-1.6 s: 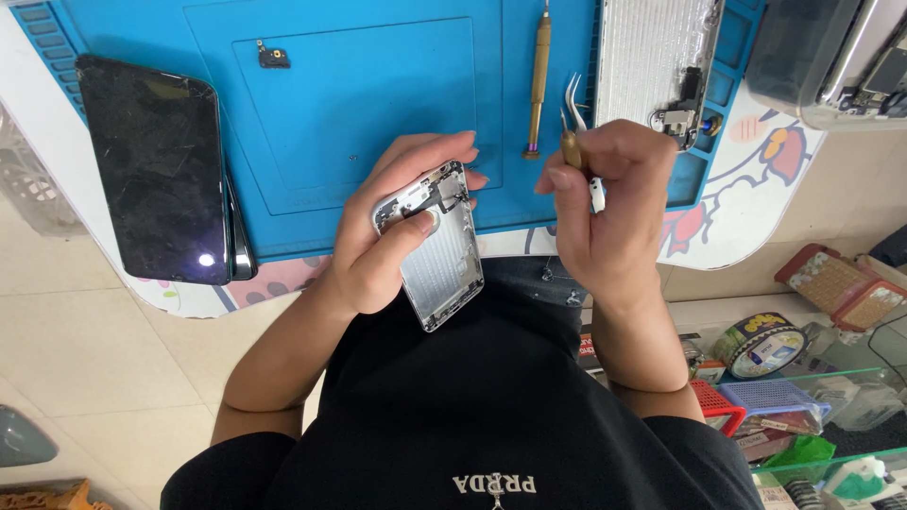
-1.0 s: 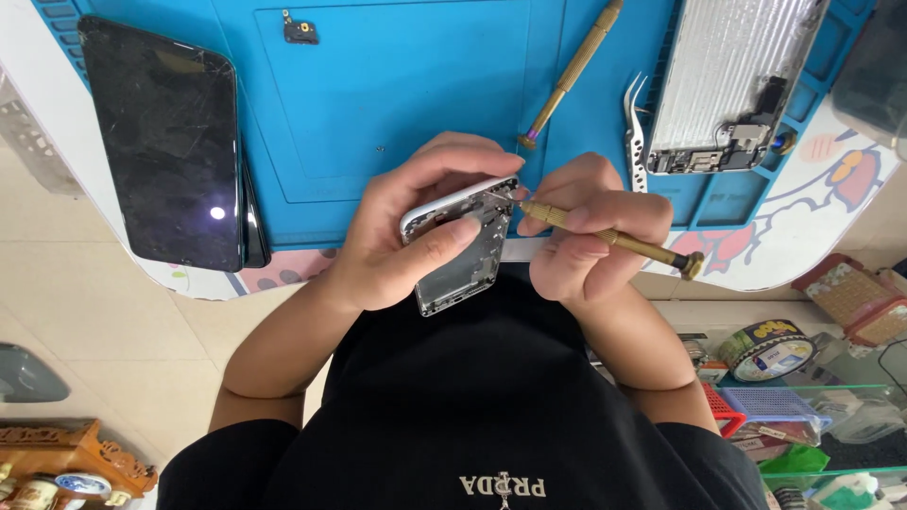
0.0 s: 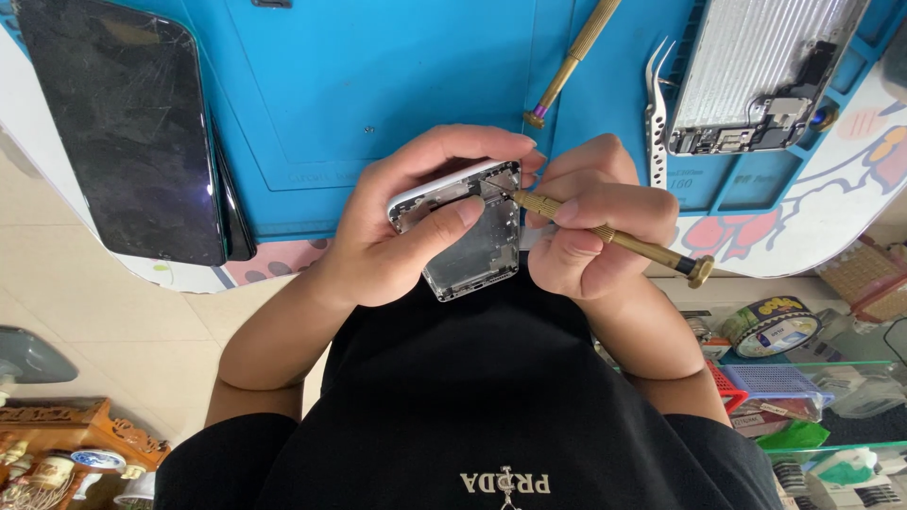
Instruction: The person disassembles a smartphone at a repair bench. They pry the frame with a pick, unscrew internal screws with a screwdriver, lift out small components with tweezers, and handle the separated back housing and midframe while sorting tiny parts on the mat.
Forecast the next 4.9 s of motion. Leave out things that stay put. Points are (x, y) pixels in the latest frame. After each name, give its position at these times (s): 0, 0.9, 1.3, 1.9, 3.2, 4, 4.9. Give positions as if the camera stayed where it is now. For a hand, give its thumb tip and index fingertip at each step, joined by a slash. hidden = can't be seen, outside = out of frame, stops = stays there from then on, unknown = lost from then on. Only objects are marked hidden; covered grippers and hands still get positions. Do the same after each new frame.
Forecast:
silver phone back housing: (465, 235) (461, 257) (462, 262) (461, 262) (457, 263) (442, 270) (441, 265)
brass screwdriver with dark band: (598, 229) (527, 274) (521, 276) (483, 246) (449, 293) (434, 284) (399, 303)
left hand: (477, 206)/(505, 159) (462, 215)/(524, 165) (462, 216)/(525, 161) (462, 214)/(520, 162) (460, 215)/(517, 164) (451, 218)/(503, 170) (451, 214)/(507, 158)
right hand: (563, 243)/(584, 198) (542, 231)/(543, 209) (514, 264)/(537, 191) (514, 239)/(545, 197) (547, 228)/(507, 217) (506, 245)/(556, 232) (516, 219)/(515, 206)

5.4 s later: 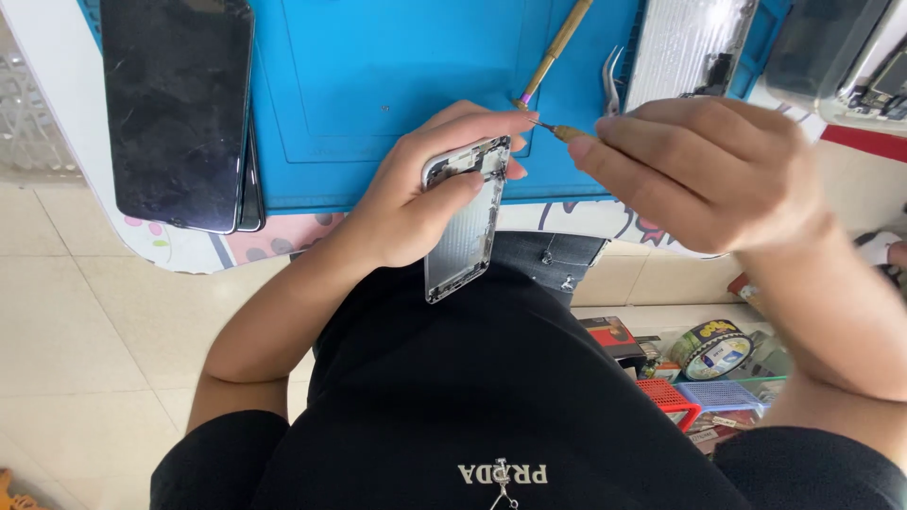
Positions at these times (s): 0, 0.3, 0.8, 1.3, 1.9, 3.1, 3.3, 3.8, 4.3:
silver phone back housing: (462, 222) (489, 229) (588, 274) (606, 265) (518, 228) (499, 51) (497, 48) (494, 44) (492, 42)
curved metal tweezers: (611, 88) (611, 88) (611, 88) (629, 92) (664, 165) (528, 69) (522, 64) (520, 65) (516, 74)
left hand: (474, 177)/(526, 121) (504, 182)/(555, 125) (614, 225)/(678, 165) (643, 213)/(720, 157) (543, 171)/(625, 84) (382, 38)/outside (383, 36)/outside (374, 28)/outside (384, 37)/outside
right hand: (604, 147)/(575, 133) (585, 180)/(567, 149) (633, 188)/(661, 139) (639, 182)/(692, 134) (670, 190)/(675, 158) (517, 49)/outside (507, 52)/outside (518, 49)/outside (502, 56)/(526, 3)

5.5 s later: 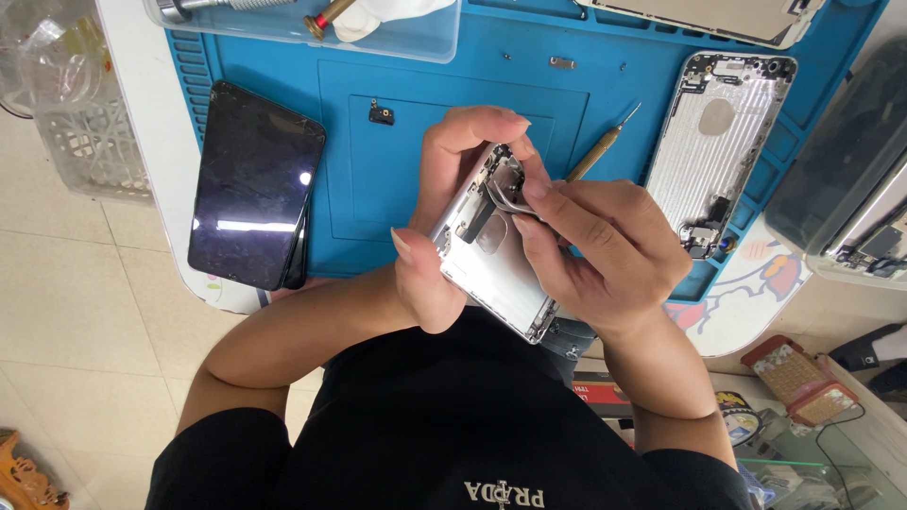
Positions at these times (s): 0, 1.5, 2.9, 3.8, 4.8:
left hand: (392, 239)/(514, 122) (401, 244)/(508, 120) (410, 250)/(502, 119) (406, 241)/(504, 117) (403, 244)/(506, 117)

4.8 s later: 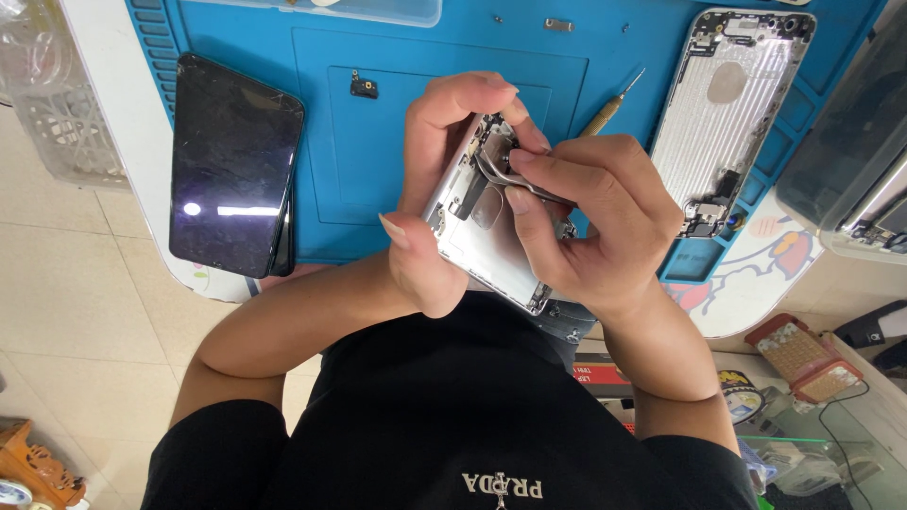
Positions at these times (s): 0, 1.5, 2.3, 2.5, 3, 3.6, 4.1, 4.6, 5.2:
silver phone back housing: (489, 222) (497, 216) (512, 230) (513, 229) (534, 219) (456, 177) (446, 205) (469, 224) (489, 214)
curved metal tweezers: (531, 187) (535, 196) (498, 243) (497, 242) (513, 268) (562, 199) (602, 212) (570, 261) (564, 259)
black flex cable: (475, 188) (475, 188) (487, 252) (485, 241) (499, 213) (515, 183) (505, 255) (505, 255) (514, 281)
left hand: (385, 229)/(499, 88) (413, 282)/(497, 116) (472, 376)/(499, 187) (467, 363)/(502, 176) (512, 362)/(514, 230) (335, 298)/(401, 112) (247, 229)/(412, 98) (367, 162)/(463, 111) (489, 285)/(476, 270)
right hand: (517, 184)/(530, 162) (526, 187)/(539, 164) (510, 234)/(525, 215) (509, 232)/(526, 221) (535, 255)/(542, 236) (551, 211)/(550, 182) (585, 231)/(600, 192) (537, 286)/(547, 241) (546, 279)/(561, 236)

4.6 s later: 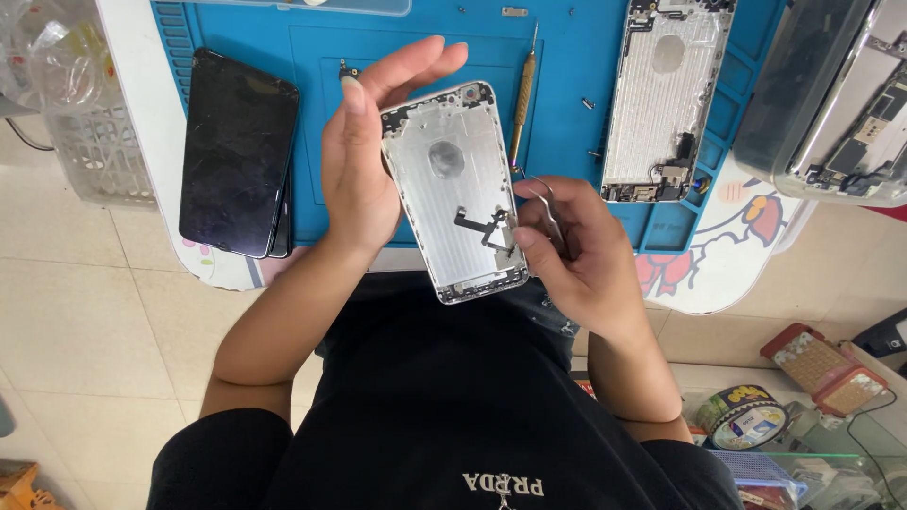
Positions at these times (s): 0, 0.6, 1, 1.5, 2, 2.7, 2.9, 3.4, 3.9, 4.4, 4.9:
silver phone back housing: (455, 193) (475, 191) (468, 184) (511, 187) (473, 166) (459, 168) stops
curved metal tweezers: (553, 224) (549, 227) (542, 226) (581, 232) (544, 230) (586, 189) (560, 185) (554, 198) stops
black flex cable: (486, 228) (496, 230) (484, 228) (380, 156) (428, 171) (466, 186) (478, 177) (479, 169) hidden hidden hidden
left hand: (349, 92)/(432, 61) (474, 237)/(459, 220) (465, 229)/(443, 221) (366, 178)/(347, 183) (401, 193)/(384, 200) (441, 186)/(445, 185) (444, 195)/(458, 184) (557, 338)/(589, 328) (563, 396)/(584, 404) (571, 345)/(589, 350) (577, 325)/(589, 331)
right hand: (519, 235)/(523, 191) (529, 234)/(537, 189) (520, 224)/(528, 183) (562, 229)/(572, 187) (520, 226)/(532, 184) (594, 208)/(595, 169) (579, 216)/(573, 180) (578, 313)/(587, 314) (523, 436)/(536, 436) (515, 377)/(543, 371) (549, 361)/(570, 357)

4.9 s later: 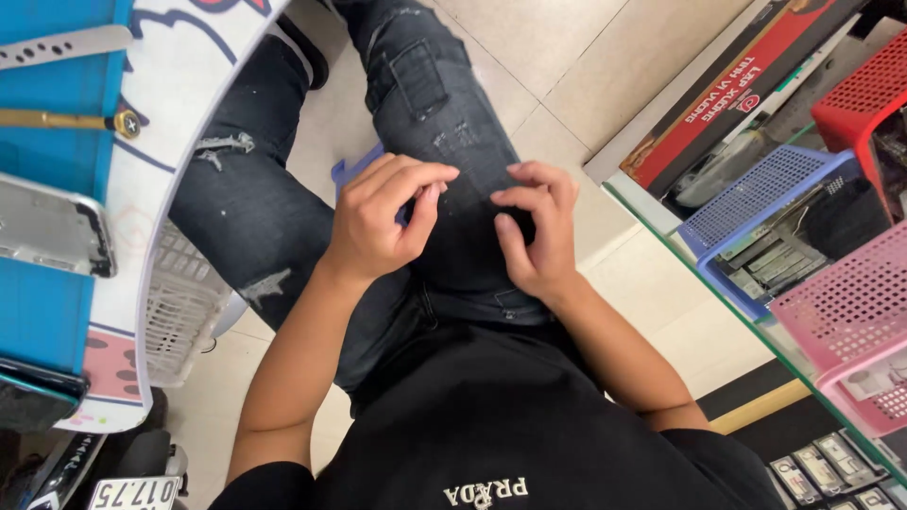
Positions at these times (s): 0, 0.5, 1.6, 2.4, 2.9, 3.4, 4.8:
left hand: (433, 185)/(447, 174) (453, 88)/(457, 58) (480, 76)/(476, 47) (471, 93)/(465, 69) (463, 84)/(456, 57) (467, 72)/(461, 49) (480, 465)/(475, 489)

